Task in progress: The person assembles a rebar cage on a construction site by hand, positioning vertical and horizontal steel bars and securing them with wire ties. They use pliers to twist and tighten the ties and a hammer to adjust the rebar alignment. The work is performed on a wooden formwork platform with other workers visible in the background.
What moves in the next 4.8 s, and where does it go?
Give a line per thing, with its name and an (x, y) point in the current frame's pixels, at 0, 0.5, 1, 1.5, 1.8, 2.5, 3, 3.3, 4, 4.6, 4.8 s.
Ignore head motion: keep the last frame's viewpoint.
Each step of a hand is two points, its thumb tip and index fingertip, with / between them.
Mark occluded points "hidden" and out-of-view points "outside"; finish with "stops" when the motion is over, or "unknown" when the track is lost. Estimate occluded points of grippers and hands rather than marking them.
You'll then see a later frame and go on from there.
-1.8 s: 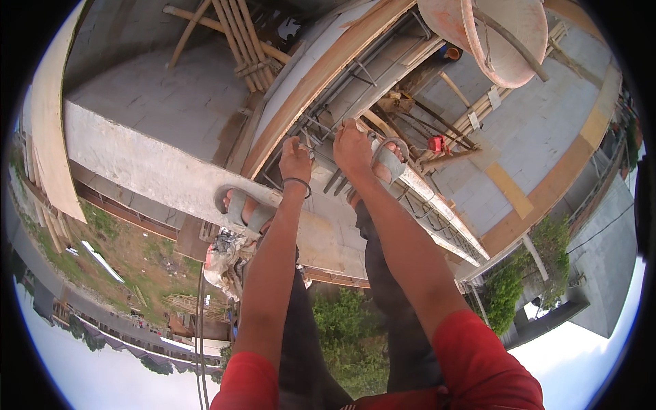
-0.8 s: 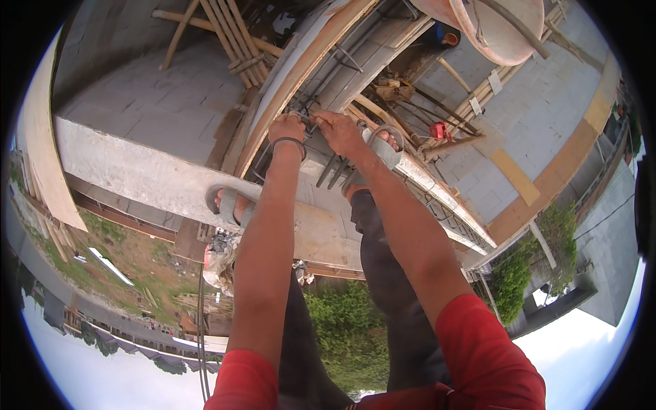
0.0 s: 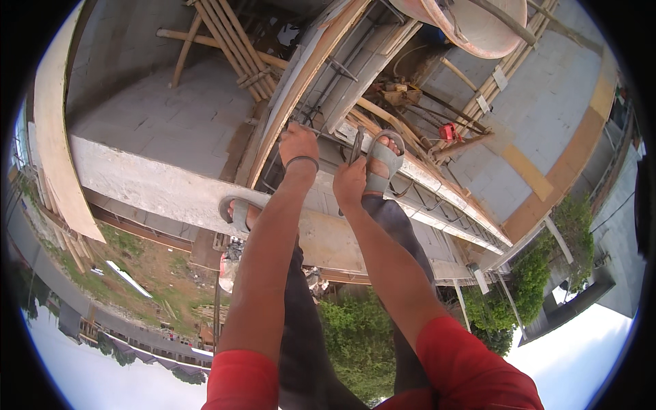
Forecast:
long-handled steel pliers: (355, 156) (322, 163) (324, 166) (322, 166) (313, 187) (302, 170) (303, 175) (309, 176) (297, 185) (291, 181) (299, 170)
left hand: (304, 139)/(297, 135) (297, 140)/(295, 126) (300, 145)/(298, 127) (301, 144)/(298, 121) (296, 143)/(299, 122) (301, 140)/(299, 154) (307, 134)/(312, 153) (310, 144)/(309, 152) (300, 140)/(312, 154) (308, 148)/(295, 167) (296, 146)/(303, 160)
right hand: (342, 164)/(356, 162) (322, 165)/(326, 163) (325, 161)/(328, 162) (324, 171)/(330, 161) (313, 183)/(314, 182) (297, 148)/(291, 156) (313, 169)/(292, 192) (319, 168)/(305, 188) (309, 177)/(282, 196) (300, 170)/(273, 194) (305, 175)/(274, 186)

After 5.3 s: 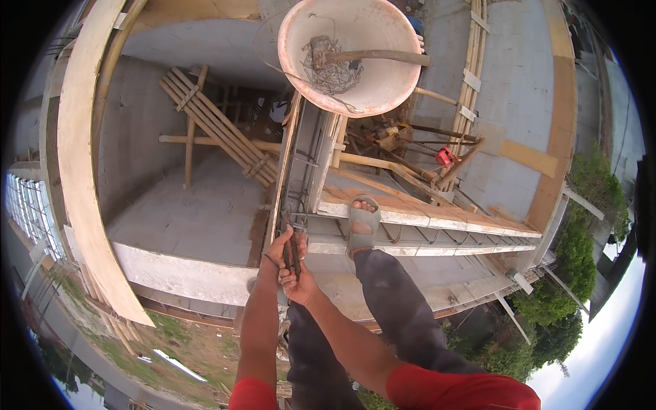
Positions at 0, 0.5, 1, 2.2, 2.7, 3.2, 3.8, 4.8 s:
long-handled steel pliers: (290, 249) (286, 260) (372, 152) (332, 70) stops
left hand: (289, 226)/(300, 237) (295, 233)/(295, 243) (285, 249)/(282, 244) outside outside outside outside (307, 409)/outside
right hand: (297, 255)/(282, 267) (290, 255)/(275, 267) (362, 197)/(375, 179) (417, 262)/(420, 249) (516, 93)/(514, 57) unknown

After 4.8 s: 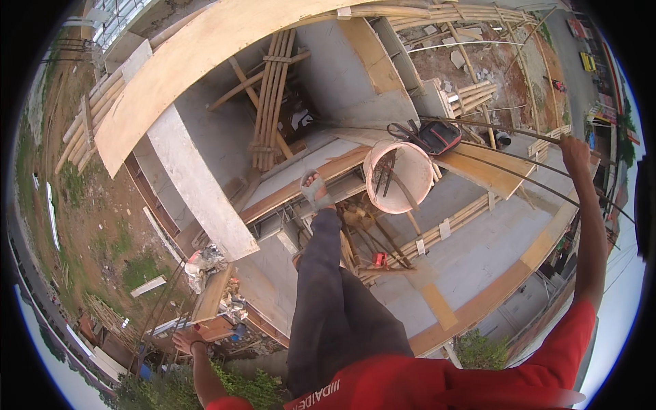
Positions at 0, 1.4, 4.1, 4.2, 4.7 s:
long-handled steel pliers: (384, 179) (340, 197) (204, 220) (204, 219) (187, 224)
pale pink plastic bucket: (398, 177) (342, 197) (197, 224) stops
hatchet hammer with wooden handle: (401, 186) (362, 215) (221, 240) (218, 236) (216, 253)
left hand: (193, 331)/(175, 330) (330, 235)/(327, 246) (213, 239)/(206, 238) (209, 236)/(200, 228) (190, 236)/(186, 228)
right hand: (565, 143)/(566, 143) (571, 146)/(569, 138) (227, 259)/(224, 252) (218, 250)/(217, 242) (214, 262)/(218, 261)

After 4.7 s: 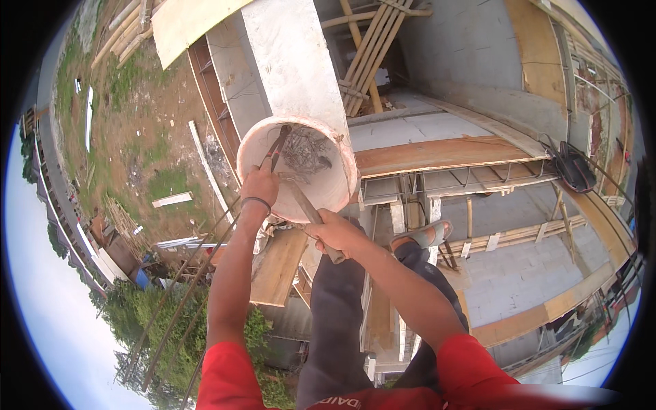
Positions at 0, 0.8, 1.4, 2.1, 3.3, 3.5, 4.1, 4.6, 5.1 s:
hatchet hammer with wooden handle: (305, 208) (438, 155) (485, 164) (492, 176) (493, 210) (488, 199) (500, 196) (499, 183) (490, 170)
small bunch of nails: hidden hidden hidden (312, 130) (496, 142) (497, 148) stops
left hand: (274, 174)/(269, 159) (314, 141)/(316, 136) (301, 139)/(302, 135) (311, 133)/(309, 129) (500, 145)/(498, 144) (499, 148)/(498, 149) (499, 151)/(498, 151) stops
right hand: (312, 229)/(315, 225) (471, 205)/(449, 184) (491, 207)/(479, 183) (492, 212)/(484, 187) (484, 226)/(487, 224) (480, 218)/(482, 217) (496, 213)/(499, 213) (497, 208)/(501, 208) (490, 201)/(496, 203)

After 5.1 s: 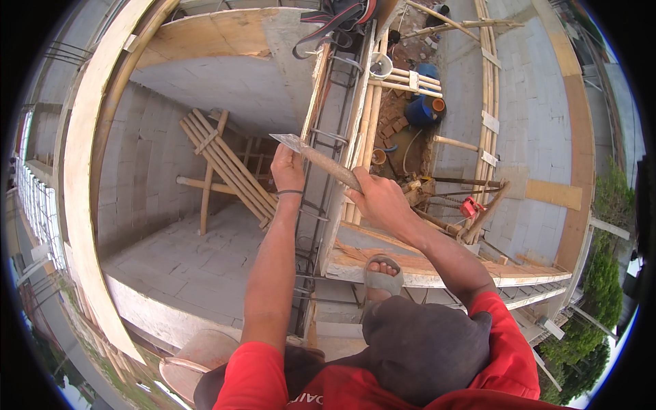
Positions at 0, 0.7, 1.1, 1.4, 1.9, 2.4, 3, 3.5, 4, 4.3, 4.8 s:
hatchet hammer with wooden handle: (323, 163) (330, 165) (329, 164) (329, 164) (336, 159) (341, 159) (322, 166) (328, 170) (331, 165) (333, 163) (324, 168)
small bunch of nails: (295, 154) (298, 152) (287, 157) (277, 170) (301, 147) (288, 152) (295, 156) (294, 159) (298, 155) (300, 154) (289, 159)
left hand: (297, 150)/(297, 143) (298, 151)/(299, 146) (290, 157)/(280, 142) (275, 168)/(272, 159) (298, 151)/(299, 145) (286, 147)/(286, 146) (296, 154)/(296, 150) (295, 156)/(295, 151) (297, 155)/(297, 150) (295, 155)/(296, 150) (287, 162)/(291, 153)

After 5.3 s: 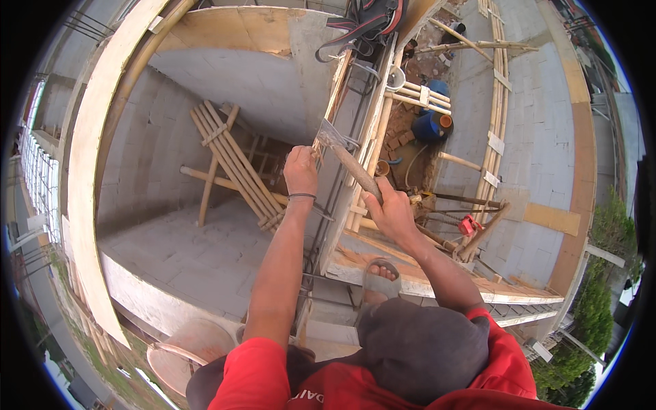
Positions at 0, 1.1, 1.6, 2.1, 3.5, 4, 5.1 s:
hatchet hammer with wooden handle: (351, 164) (360, 159) (345, 160) (344, 157) (355, 157) (349, 156) (346, 148)
small bunch of nails: (314, 153) (317, 141) (316, 146) (314, 148) (316, 138) stops
left hand: (311, 154)/(311, 149) (314, 136)/(315, 131) (313, 139)/(317, 133) (313, 141)/(314, 136) (313, 130)/(314, 124) stops
right hand: (367, 194)/(376, 190) (372, 189)/(380, 186) (361, 188)/(371, 182) (358, 185)/(369, 178) (364, 185)/(374, 182) (361, 185)/(371, 178) (357, 176)/(368, 173)

